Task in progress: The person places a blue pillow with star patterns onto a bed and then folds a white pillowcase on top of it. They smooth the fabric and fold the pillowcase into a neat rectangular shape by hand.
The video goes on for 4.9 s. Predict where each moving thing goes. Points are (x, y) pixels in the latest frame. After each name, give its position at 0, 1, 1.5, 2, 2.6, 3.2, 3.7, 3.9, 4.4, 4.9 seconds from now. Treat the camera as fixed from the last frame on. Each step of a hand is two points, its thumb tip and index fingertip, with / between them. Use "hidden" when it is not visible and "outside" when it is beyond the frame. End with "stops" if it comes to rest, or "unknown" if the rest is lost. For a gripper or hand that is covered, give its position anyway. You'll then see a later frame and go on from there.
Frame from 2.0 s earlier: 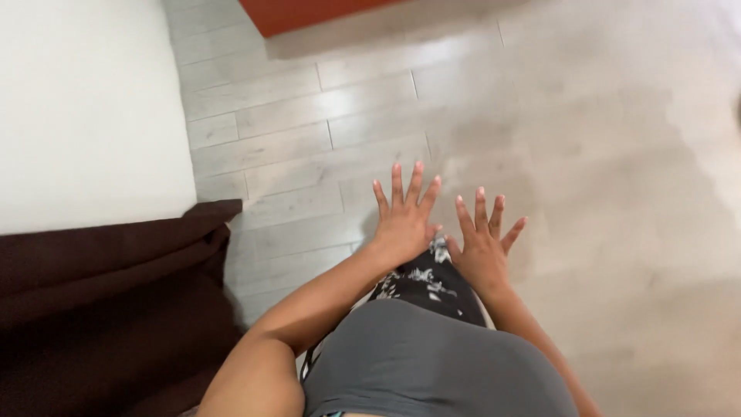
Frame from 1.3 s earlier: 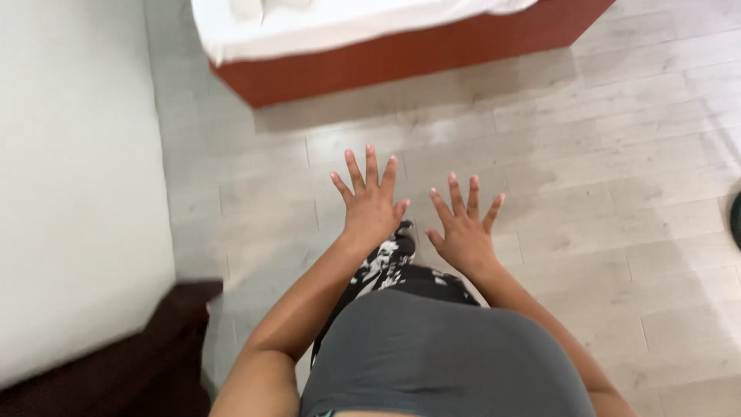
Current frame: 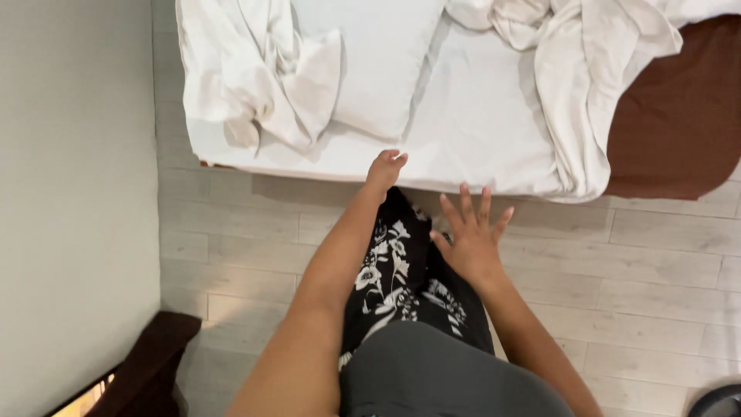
white zippered pillowcase: (376, 58) (398, 24) (406, 33) (626, 73) (630, 62) (635, 76) (616, 80) (603, 79) (567, 86) (547, 74)
crumpled white sheet: (261, 70) outside outside stops
left hand: (406, 155)/(399, 152) (351, 11)/outside (492, 57)/outside (711, 29)/outside (567, 57)/(575, 13) (576, 58)/(578, 36) (550, 57)/(545, 36) (536, 49)/(536, 41) (475, 46)/(475, 44) (416, 18)/(415, 16)
right hand: (431, 236)/(444, 198) (421, 166)/(454, 113) (464, 105)/(484, 78) (642, 76)/outside (565, 37)/(580, 12) (598, 40)/(598, 39) (574, 35)/(575, 40) (592, 25)/(595, 32) outside/(723, 3) outside

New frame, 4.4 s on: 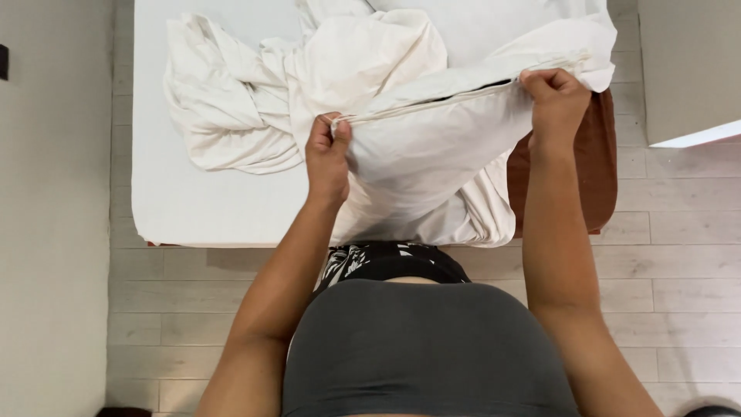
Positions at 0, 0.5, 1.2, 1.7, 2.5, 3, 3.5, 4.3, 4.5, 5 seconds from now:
white zippered pillowcase: (434, 145) (418, 136) (418, 152) (423, 182) (404, 161) (324, 154) (311, 127) (298, 141) (288, 147) (308, 130)
blue pillow with star pattern: hidden (470, 75) (448, 87) (464, 114) (496, 98) (423, 153) (392, 122) (403, 134) (401, 126) (394, 159)
left hand: (345, 120)/(347, 119) (295, 101)/(294, 100) (347, 143)/(345, 111) (348, 143)/(338, 131) (330, 50)/(343, 39) (378, 184)/(379, 155) (319, 147)/(324, 133) (324, 194)/(333, 179) (367, 198)/(351, 193) (298, 162)/(297, 174)
right hand: (524, 75)/(526, 78) (588, 64)/(590, 68) (453, 102)/(455, 99) (395, 178)/(403, 112) (567, 89)/(529, 63) (451, 127)/(421, 133) (396, 169)/(414, 149) (420, 112)/(408, 117) (410, 102)/(399, 108) (422, 133)/(417, 134)

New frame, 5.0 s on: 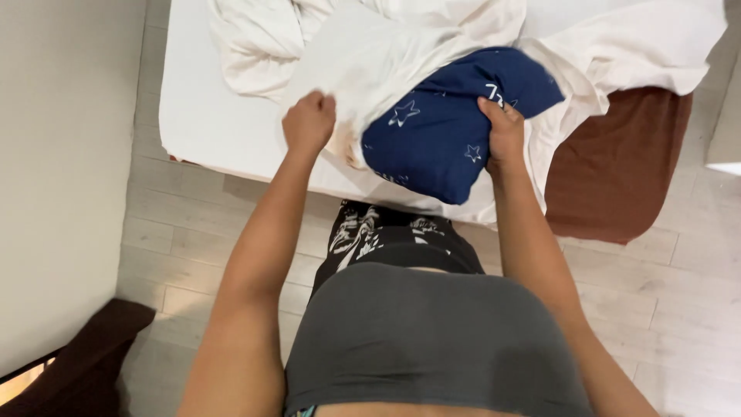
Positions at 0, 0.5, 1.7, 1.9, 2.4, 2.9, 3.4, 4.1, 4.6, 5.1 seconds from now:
white zippered pillowcase: (359, 70) (385, 26) (372, 76) (355, 81) (350, 100) (393, 130) (454, 99) (424, 65) (373, 74) (406, 107)
blue pillow with star pattern: (446, 122) (455, 117) (466, 171) (471, 186) (487, 147) (502, 202) (515, 198) (494, 186) (505, 185) (505, 208)
left hand: (342, 104)/(337, 117) (375, 41)/(383, 31) (417, 95)/(425, 88) (431, 139)/(439, 110) (402, 84)/(418, 87) (421, 145)/(431, 155) (397, 139)/(396, 139) (432, 75)/(423, 67) (430, 92)/(431, 82) (431, 164)/(449, 166)
right hand: (484, 99)/(478, 98) (487, 171)/(500, 162) (477, 214)/(486, 200) (454, 220)/(462, 212) (479, 222)/(494, 208) (529, 114)/(537, 106) (530, 141)/(550, 137) (448, 202)/(459, 199) (468, 198)/(481, 190) (549, 142)/(550, 141)

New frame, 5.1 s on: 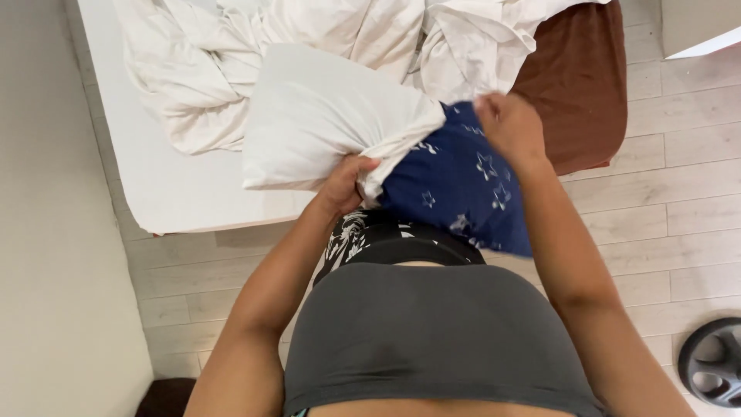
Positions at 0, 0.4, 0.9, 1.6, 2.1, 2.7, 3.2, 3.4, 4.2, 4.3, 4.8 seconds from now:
white zippered pillowcase: (330, 118) (359, 83) (366, 92) (294, 128) (324, 88) (356, 88) (372, 89) (364, 61) (307, 107) (313, 102) (399, 88)
blue pillow with star pattern: (457, 180) (460, 181) (494, 170) (451, 173) (445, 140) (439, 184) (521, 172) (490, 169) (489, 160) (494, 148) (460, 198)
left hand: (373, 162)/(392, 158) (341, 146)/(342, 143) (414, 148)/(415, 108) (352, 93)/(344, 82) (343, 138)/(363, 133) (324, 150)/(328, 141) (415, 164)/(399, 122) (358, 102)/(353, 85) (337, 66)/(322, 65) (335, 69)/(339, 75) (358, 131)/(374, 136)
right hand: (475, 103)/(478, 101) (487, 114)/(477, 123) (428, 157)/(429, 144) (410, 208)/(420, 201) (453, 168)/(455, 161) (447, 137)/(453, 140) (435, 145)/(435, 150) (437, 157)/(446, 166) (413, 186)/(424, 187) (423, 189)/(436, 185) (485, 91)/(482, 98)

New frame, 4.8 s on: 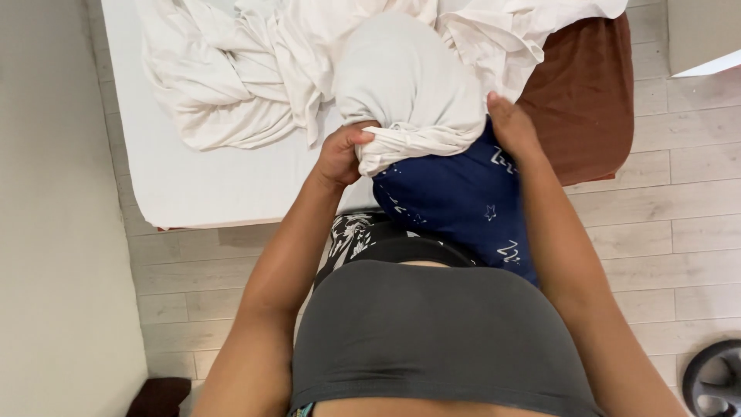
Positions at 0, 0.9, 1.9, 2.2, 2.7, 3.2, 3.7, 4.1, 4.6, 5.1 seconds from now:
white zippered pillowcase: (408, 93) (404, 71) (394, 69) (405, 108) (376, 140) (323, 135) (333, 125) (320, 114) (360, 145) (364, 139)
blue pillow with star pattern: (463, 203) (477, 183) (472, 154) (472, 170) (490, 191) (456, 169) (442, 118) stops
left hand: (367, 132)/(381, 138) (366, 85)/(352, 76) (391, 64)/(397, 74) (385, 100)/(403, 103) (410, 156)/(410, 123) (301, 104)/(308, 108) (275, 101)/(299, 79) (317, 119)/(328, 91) (353, 140)/(369, 122) (376, 141)/(378, 121)
right hand: (491, 99)/(487, 107) (449, 150)/(462, 146) (454, 144)/(488, 96) (439, 159)/(455, 125) (408, 170)/(422, 159) (436, 158)/(447, 148) (412, 120)/(411, 105) (396, 115)/(389, 110) (392, 126)/(384, 141) (403, 135)/(395, 142)

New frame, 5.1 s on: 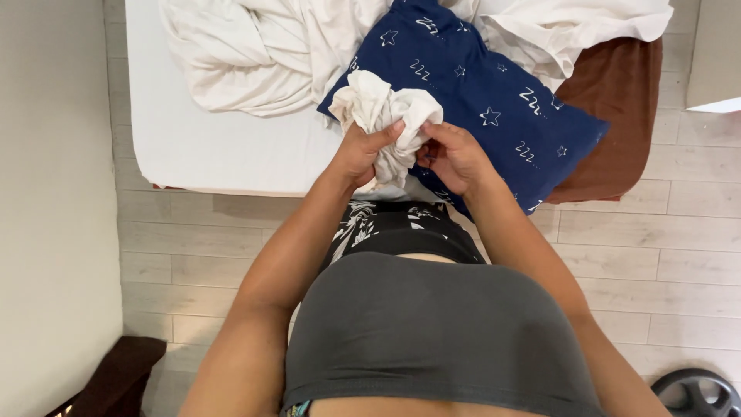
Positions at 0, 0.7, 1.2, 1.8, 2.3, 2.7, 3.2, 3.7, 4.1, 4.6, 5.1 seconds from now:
white zippered pillowcase: (388, 122) (412, 106) (429, 104) (392, 92) (379, 81) (381, 79) (382, 83) (395, 74) (439, 52) (489, 59) (518, 73)
left hand: (401, 126)/(404, 105) (416, 109)/(388, 76) (460, 46)/(465, 48) (460, 138)/(438, 119) (426, 103)/(430, 106) (430, 106)/(430, 106) (439, 120)/(427, 116) (405, 129)/(406, 117) (339, 78)/(339, 69) (349, 66)/(348, 43) (463, 116)/(478, 81)
right hand: (428, 124)/(418, 130) (459, 111)/(441, 102) (415, 135)/(419, 116) (473, 94)/(469, 107) (433, 112)/(431, 119) (451, 109)/(435, 105) (452, 112)/(439, 108) (478, 84)/(482, 87) (555, 86)/(555, 91) (626, 139)/(634, 138) (513, 97)/(506, 109)

